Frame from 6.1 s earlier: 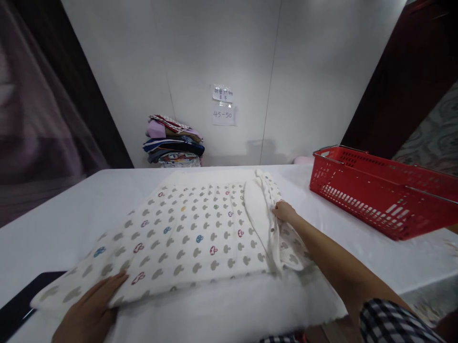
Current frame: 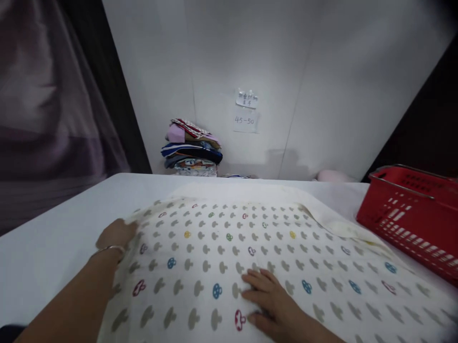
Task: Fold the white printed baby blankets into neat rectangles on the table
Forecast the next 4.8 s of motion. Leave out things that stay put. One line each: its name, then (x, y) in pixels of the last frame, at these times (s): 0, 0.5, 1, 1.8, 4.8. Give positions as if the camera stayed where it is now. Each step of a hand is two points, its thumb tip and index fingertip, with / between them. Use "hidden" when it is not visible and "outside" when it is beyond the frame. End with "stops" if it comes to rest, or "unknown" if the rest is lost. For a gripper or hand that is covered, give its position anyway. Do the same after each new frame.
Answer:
white mushroom-print baby blanket: (247, 255) (250, 261) (248, 255) (254, 255) (292, 289)
right hand: (254, 322)/(242, 295) (259, 317)/(248, 296) (330, 228)/(330, 226) (347, 201)/(358, 196) (342, 314)/(326, 285)

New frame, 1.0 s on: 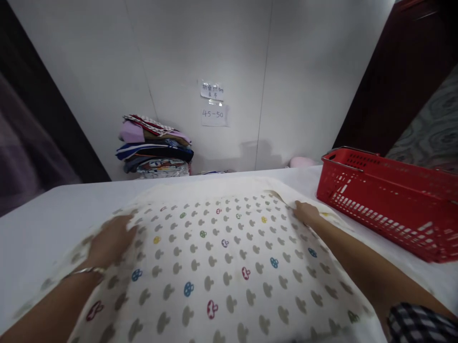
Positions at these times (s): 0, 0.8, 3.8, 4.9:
white mushroom-print baby blanket: (222, 250) (229, 247) (255, 271) (232, 259)
right hand: (295, 210)/(296, 208) (304, 184)/(313, 179) (300, 281)/(289, 260) outside

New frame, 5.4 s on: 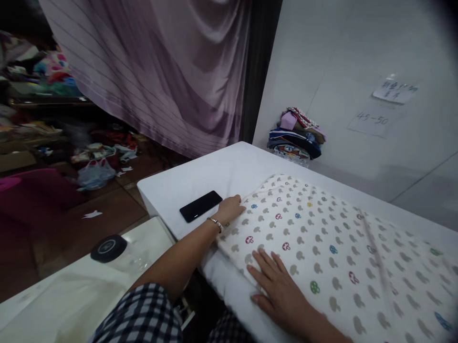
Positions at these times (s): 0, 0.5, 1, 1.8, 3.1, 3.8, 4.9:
white mushroom-print baby blanket: (351, 252) (347, 251) (337, 245) (297, 233) (297, 231) (294, 228) (288, 225)
left hand: (243, 209)/(240, 205) (231, 208)/(228, 209) (228, 216)/(224, 217) (226, 213)/(222, 220) stops
right hand: (255, 300)/(246, 269) (244, 302)/(234, 266) (251, 240)/(245, 231) (274, 179)/(270, 178) (281, 176)/(283, 176) (275, 175)/(278, 175) (275, 172)/(272, 172)

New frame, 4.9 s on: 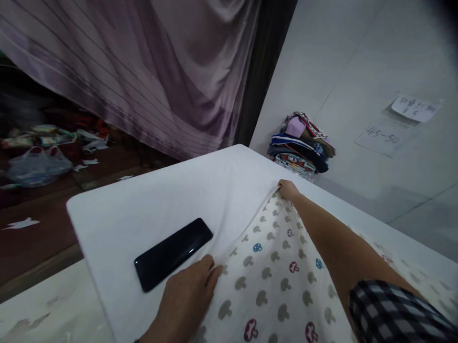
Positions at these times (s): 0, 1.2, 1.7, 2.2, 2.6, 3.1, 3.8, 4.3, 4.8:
white mushroom-print baby blanket: (311, 281) outside outside outside outside outside outside hidden outside
left hand: (218, 267)/(210, 278) (227, 332)/(217, 332) outside outside outside outside outside outside outside
right hand: (282, 189)/(278, 187) outside/(406, 336) outside/(449, 341) outside/(444, 327) outside/(436, 329) outside/(444, 336) outside outside outside

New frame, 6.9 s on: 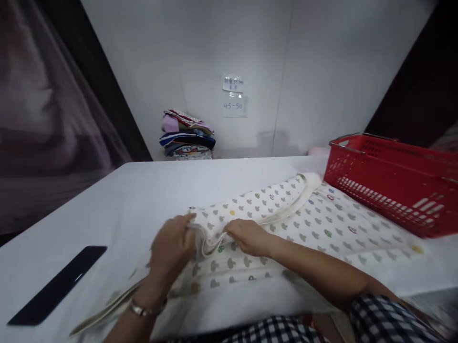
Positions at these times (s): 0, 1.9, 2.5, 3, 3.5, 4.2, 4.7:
white mushroom-print baby blanket: (268, 224) (267, 235) (259, 235) (260, 236) (261, 237) (260, 237) (257, 245)
right hand: (233, 237)/(223, 235) (303, 237)/(299, 234) (276, 243)/(270, 234) (278, 244)/(277, 244) (281, 248)/(282, 252) (297, 232)/(292, 231) (302, 217)/(302, 221)

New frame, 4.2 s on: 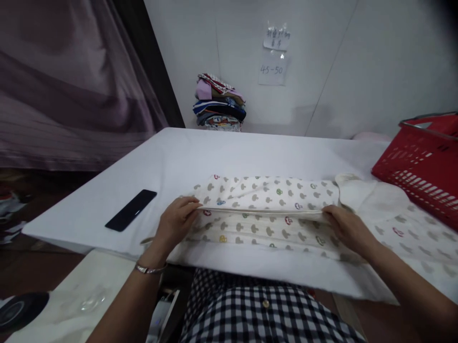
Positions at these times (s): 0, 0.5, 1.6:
left hand: (199, 209)/(202, 206) (184, 193)/(190, 198) (282, 209)/(274, 214)
right hand: (326, 215)/(320, 214) (341, 201)/(339, 205) (283, 208)/(279, 204)

